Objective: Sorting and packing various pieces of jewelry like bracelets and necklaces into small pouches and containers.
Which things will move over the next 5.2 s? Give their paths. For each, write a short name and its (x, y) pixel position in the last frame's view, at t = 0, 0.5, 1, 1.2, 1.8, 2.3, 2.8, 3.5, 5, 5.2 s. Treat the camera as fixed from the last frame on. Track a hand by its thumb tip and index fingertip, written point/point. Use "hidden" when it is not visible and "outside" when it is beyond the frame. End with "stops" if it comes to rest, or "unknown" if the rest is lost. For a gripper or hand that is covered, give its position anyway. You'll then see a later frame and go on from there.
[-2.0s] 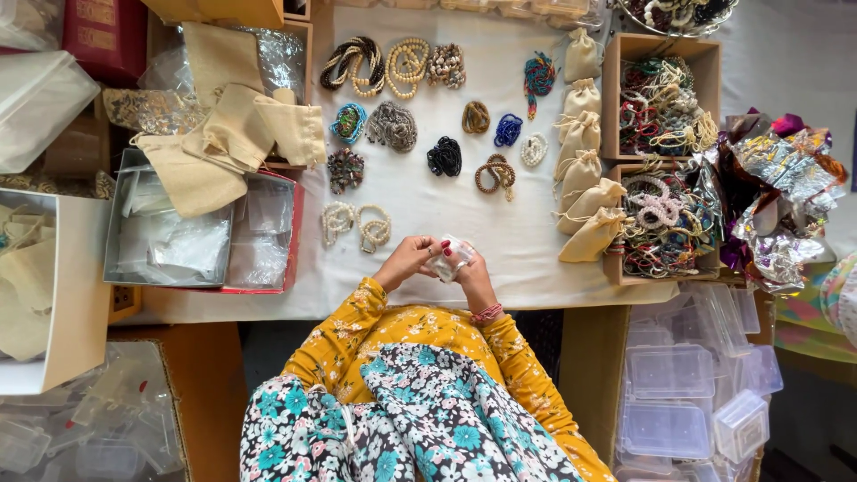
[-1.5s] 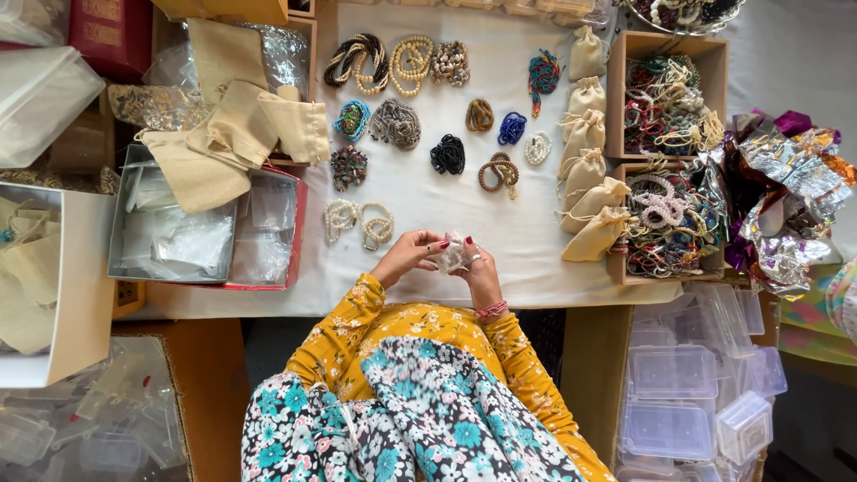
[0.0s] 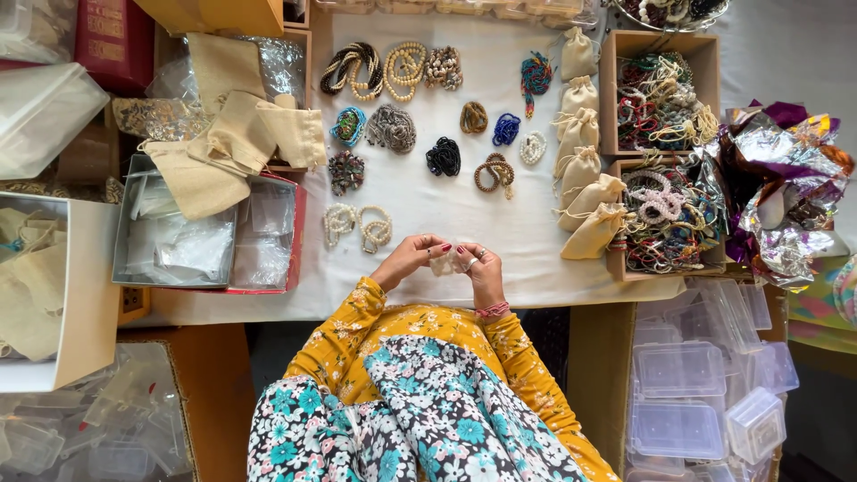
small plastic packet of white beads: (449, 260) (441, 264) (436, 255) (439, 257) (439, 256) (442, 252) (448, 249) (545, 210) (458, 225) (462, 224)
left hand: (445, 247)/(449, 249) (444, 247)/(444, 255) (440, 239)/(440, 247) (441, 240)/(441, 248) (441, 239)/(440, 245) (432, 227)/(438, 237) (423, 224)/(433, 230) (420, 226)/(431, 232) (332, 133)/(311, 132) (327, 136)/(316, 142)
right hand: (462, 248)/(455, 246) (461, 248)/(456, 239) (452, 253)/(451, 251) (454, 250)/(451, 251) (453, 249)/(452, 248) (465, 239)/(451, 239) (462, 240)/(452, 236) (558, 206)/(551, 197) (472, 220)/(465, 202) (473, 219)/(469, 199)

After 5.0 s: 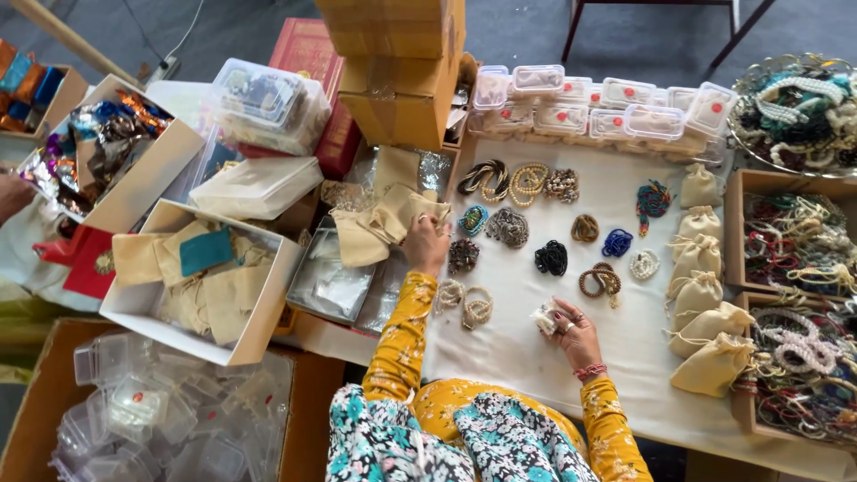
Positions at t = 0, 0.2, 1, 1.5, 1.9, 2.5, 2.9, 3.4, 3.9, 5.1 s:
beige drawstring pouch: (424, 214) (423, 217) (493, 304) (494, 304) (500, 304) (502, 303) (507, 307) (514, 323) (513, 317) (539, 343)
left hand: (450, 224)/(435, 222) (445, 225)/(437, 228) (535, 331)/(525, 318) (529, 320)/(522, 320) (532, 315)/(525, 318) (532, 317)/(529, 319) (545, 331)/(538, 329) (554, 344)/(548, 340) (559, 334)/(550, 334) (543, 324)/(548, 317)
right hand: (559, 316)/(554, 299) (560, 316)/(558, 297) (576, 318)/(577, 302) (578, 314)/(575, 308) (575, 322)/(577, 319) (556, 333)/(558, 324) (547, 337)/(546, 326) (547, 333)/(540, 333) (562, 343)/(543, 318) (565, 332)/(570, 316)

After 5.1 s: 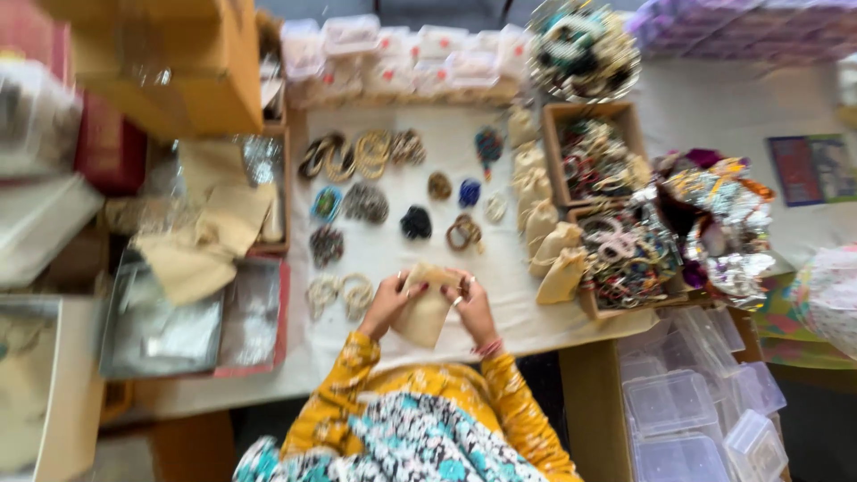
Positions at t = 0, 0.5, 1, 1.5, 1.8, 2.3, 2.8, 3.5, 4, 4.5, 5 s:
beige drawstring pouch: (426, 305) (414, 293) (411, 294) (435, 297) (514, 258) (537, 182) (517, 111) stops
left hand: (424, 286)/(426, 278) (392, 268)/(404, 266) (365, 262)/(374, 264) (390, 268)/(397, 279) (386, 278)/(404, 281) (390, 269)/(407, 274) (391, 269)/(407, 277) (394, 274)/(410, 282) (370, 267)/(381, 268) (230, 299)/(234, 291) (203, 305)/(204, 297)
right hand: (445, 287)/(446, 270) (447, 286)/(436, 290) (470, 277)/(460, 284) (449, 305)/(440, 285) (518, 265)/(522, 251) (546, 186)/(550, 178) (533, 107)/(542, 94) (452, 213)/(456, 199) (434, 264)/(423, 270) stops

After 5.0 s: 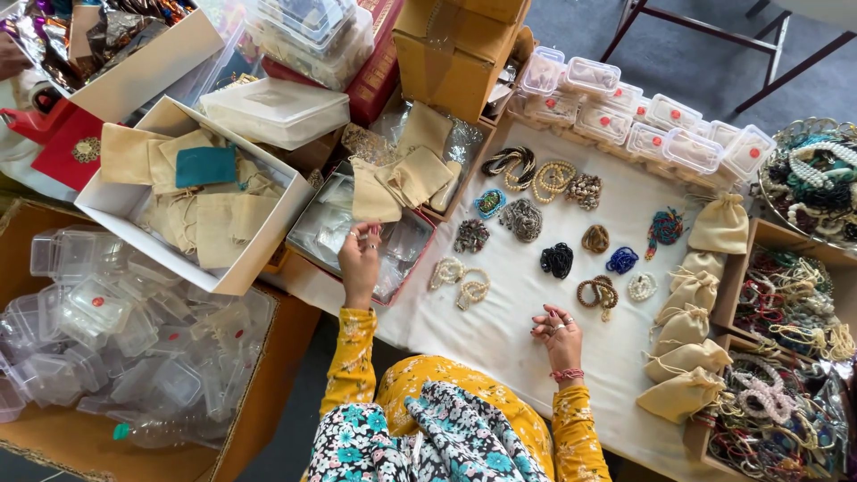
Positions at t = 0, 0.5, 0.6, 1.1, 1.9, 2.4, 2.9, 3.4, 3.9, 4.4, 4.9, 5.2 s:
beige drawstring pouch: (374, 195) (391, 206) (392, 208) (446, 250) (450, 230) (401, 243) (391, 241) stops
empty clear plastic bag: hidden hidden hidden hidden hidden hidden hidden hidden (466, 149) (524, 216) (522, 319) (518, 313)
left hand: (377, 231)/(380, 226) (396, 209)/(374, 191) (396, 216)/(379, 194) (434, 246)/(437, 218) (453, 254)/(471, 219) (393, 230)/(388, 211) (479, 156)/(471, 142) (464, 146)/(459, 143) (463, 145)/(459, 141) (512, 208)/(514, 202) (517, 302)/(526, 294) (516, 276)/(527, 287)
right hand: (554, 312)/(546, 306) (555, 315)/(547, 308) (554, 315)/(546, 308) (556, 310)/(549, 304) (550, 311)/(544, 303) (550, 309)/(543, 302) (557, 309)/(549, 302) (558, 309)/(550, 302) (563, 317)/(555, 307) (564, 317)/(552, 310) (564, 320)/(543, 309) (540, 325)/(534, 318)

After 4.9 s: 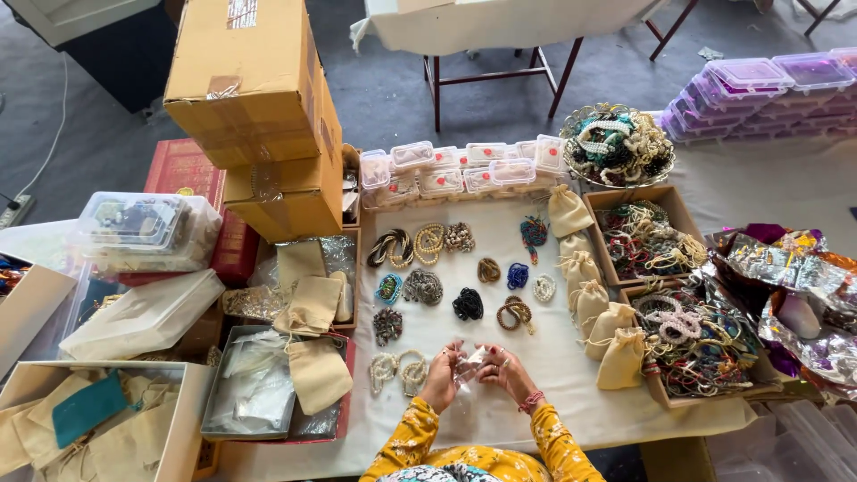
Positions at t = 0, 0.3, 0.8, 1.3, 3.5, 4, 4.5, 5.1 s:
empty clear plastic bag: (467, 366) (461, 362) (432, 348) (456, 339) (447, 337) (451, 336) (447, 340) (464, 343)
left hand: (456, 353)/(460, 342) (440, 332)/(457, 336) (427, 333)/(424, 330) (427, 338)/(422, 327) unknown
right hand: (495, 344)/(476, 346) (482, 361)/(475, 358) (475, 373)/(470, 368) (493, 352)/(488, 346) (488, 347)/(481, 341) (491, 343)/(483, 337) (490, 348)/(482, 343) (497, 347)/(490, 346)

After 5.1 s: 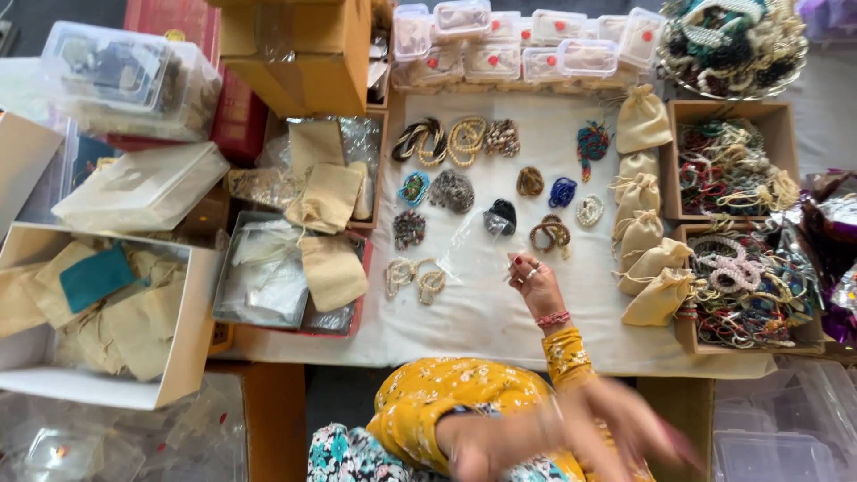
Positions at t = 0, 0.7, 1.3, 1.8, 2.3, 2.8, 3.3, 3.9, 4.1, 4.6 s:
empty clear plastic bag: (485, 249) (486, 267) (483, 263) (493, 226) (485, 232) (491, 234) (497, 239) (473, 246) (481, 245) (502, 259)
left hand: (505, 411)/(637, 391) (501, 283)/(491, 252) (472, 253)/(470, 251) (477, 251)/(478, 244) (480, 250)/(477, 245) (471, 254)/(465, 251) (491, 265)/(490, 259) (500, 284)/(503, 273) (501, 286)/(505, 271) (491, 323)/(494, 244)
right hand: (519, 259)/(512, 256) (502, 269)/(495, 255) (506, 263)/(519, 258) (496, 259)/(490, 243) (487, 265)/(476, 243) (483, 263)/(487, 239) (490, 264)/(481, 253) (496, 258)/(477, 245) (492, 267)/(477, 259) (490, 279)/(490, 246)

